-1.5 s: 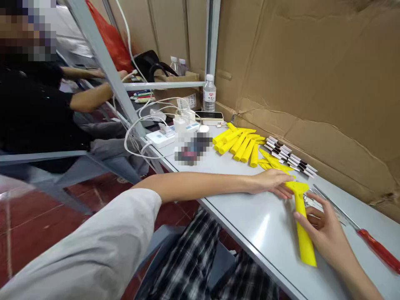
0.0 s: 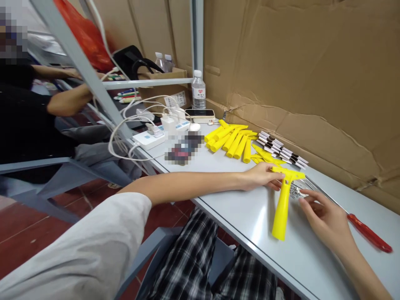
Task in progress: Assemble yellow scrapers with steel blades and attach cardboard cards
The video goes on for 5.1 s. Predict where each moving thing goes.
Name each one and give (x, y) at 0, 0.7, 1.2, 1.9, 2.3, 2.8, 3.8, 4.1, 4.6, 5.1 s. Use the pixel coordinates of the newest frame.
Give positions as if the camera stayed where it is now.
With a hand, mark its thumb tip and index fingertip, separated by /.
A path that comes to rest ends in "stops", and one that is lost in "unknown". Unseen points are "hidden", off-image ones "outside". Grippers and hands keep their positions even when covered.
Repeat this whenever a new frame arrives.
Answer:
yellow scraper handle: (283, 200) (275, 195) (274, 193) (275, 195) (274, 196) (274, 195) (274, 196) (271, 200) (271, 204) (275, 201)
steel blade: hidden hidden hidden (322, 201) (324, 200) (327, 202) (313, 188) (309, 184) (299, 187) (297, 179)
left hand: (285, 176)/(286, 177) (282, 172)/(281, 172) (283, 172)/(281, 171) (283, 174)/(282, 174) (284, 174)/(284, 174) (284, 174)/(283, 174) (285, 175)/(283, 175) (287, 180)/(284, 181) (291, 186)/(286, 186) (288, 183)/(288, 180)
right hand: (298, 200)/(299, 192) (298, 200)/(296, 189) (300, 199)/(296, 190) (315, 202)/(312, 196) (318, 201)/(316, 195) (318, 202)/(317, 198) unknown

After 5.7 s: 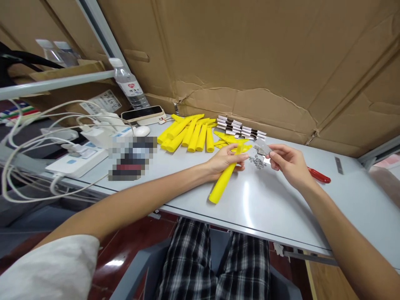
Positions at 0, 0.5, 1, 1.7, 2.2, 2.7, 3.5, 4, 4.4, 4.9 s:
yellow scraper handle: (226, 175) (232, 174) (236, 176) (242, 176) (243, 178) (232, 201) (245, 181) stops
steel blade: (263, 147) (262, 145) (260, 148) (261, 148) (261, 152) (258, 147) (260, 147) (260, 149) (258, 149) (255, 149)
left hand: (251, 156)/(245, 146) (249, 158)/(248, 145) (255, 162)/(243, 155) (252, 159)/(252, 156) unknown
right hand: (269, 153)/(266, 148) (267, 154)/(265, 153) (263, 157)/(262, 154) (259, 160)/(261, 155) (257, 162)/(260, 155) (259, 162)/(261, 157) (267, 152)/(263, 148) (267, 153)/(261, 152) (266, 153)/(264, 154) (264, 154)/(262, 157)

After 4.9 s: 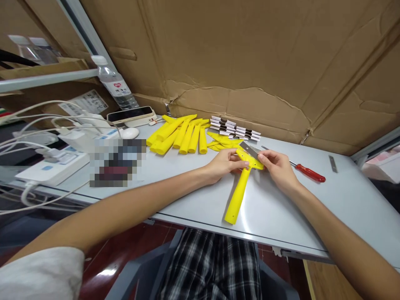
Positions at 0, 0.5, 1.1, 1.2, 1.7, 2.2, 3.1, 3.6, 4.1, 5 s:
yellow scraper handle: (241, 186) (241, 187) (239, 190) (237, 192) (239, 187) (242, 188) (246, 186) (246, 185) (245, 185) (248, 180)
steel blade: (249, 150) (247, 156) (246, 156) (244, 157) (246, 155) (247, 156) (250, 156) (249, 155) (249, 155) (249, 150)
left hand: (254, 164)/(250, 159) (254, 165)/(250, 160) (247, 157)/(246, 160) (245, 157)/(244, 160) (242, 153)/(243, 155) (241, 154)/(239, 144) (238, 155)/(239, 146) (236, 154)/(238, 145) (236, 154)/(238, 146) (236, 148)/(237, 142)
right hand: (258, 155)/(257, 158) (253, 158)/(254, 162) (251, 161)/(255, 163) (250, 162)/(254, 163) (255, 160)/(255, 158) (256, 160)/(258, 157) (261, 156)/(261, 156) (263, 169)/(259, 168) (262, 170)/(259, 169) (247, 174)/(248, 177)

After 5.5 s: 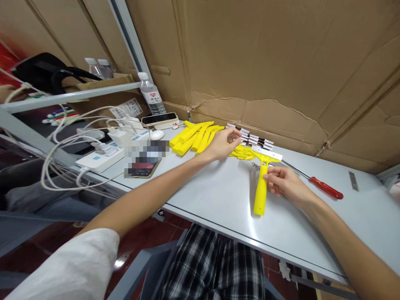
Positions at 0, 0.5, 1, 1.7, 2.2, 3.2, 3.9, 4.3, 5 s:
steel blade: (267, 152) (266, 153) (265, 155) hidden hidden (259, 158) hidden hidden hidden
yellow scraper cover plate: hidden hidden (235, 147) (240, 138) (238, 142) (257, 152) (260, 154) stops
left hand: (242, 141)/(242, 138) (232, 152)/(241, 150) (231, 148)/(237, 148) (238, 144)/(241, 131) (239, 140)/(237, 136) (246, 145)/(244, 145) (251, 148)/(248, 151) stops

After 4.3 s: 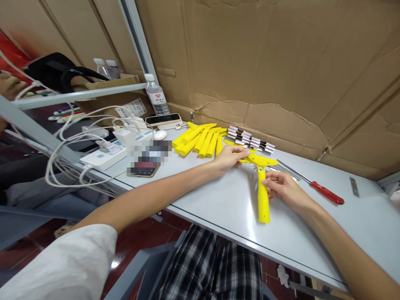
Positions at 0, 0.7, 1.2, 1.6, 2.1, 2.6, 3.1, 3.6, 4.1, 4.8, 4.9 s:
yellow scraper handle: (262, 188) (262, 189) (263, 189) (263, 188) (262, 189) (263, 191) (267, 198) stops
yellow scraper cover plate: (262, 159) (262, 159) (262, 159) (263, 159) (262, 160) (263, 161) (265, 168) stops
left hand: (253, 153)/(250, 155) (252, 153)/(249, 155) (252, 152)/(249, 151) (249, 151)/(251, 152) (254, 154)/(253, 158) (253, 160)/(254, 162) (256, 167)/(258, 159) (256, 165)/(257, 161) (256, 163)/(255, 169) stops
right hand: (260, 181)/(262, 184) (262, 181)/(261, 183) (262, 181)/(261, 182) (262, 181)/(262, 182) (261, 182)/(262, 184) (267, 173)/(264, 179) (269, 170)/(270, 175) (270, 170)/(268, 174) (270, 170)/(271, 175) stops

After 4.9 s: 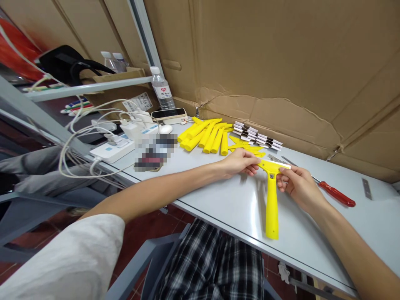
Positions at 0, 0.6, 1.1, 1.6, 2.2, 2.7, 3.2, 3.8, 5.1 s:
yellow scraper handle: (272, 197) (271, 197) (269, 195) (267, 194) (267, 191) (266, 190) (267, 192) (269, 195) (270, 195)
steel blade: (277, 163) (275, 163) (274, 161) (271, 159) (270, 157) (270, 157) (272, 157) stops
right hand: (277, 168)/(278, 172) (279, 167)/(278, 171) (279, 167)/(276, 170) (288, 165)/(287, 168) (281, 178)/(277, 179) (282, 178)/(280, 179) (286, 160)/(282, 172) (281, 168)/(282, 175) (285, 165)/(286, 167)

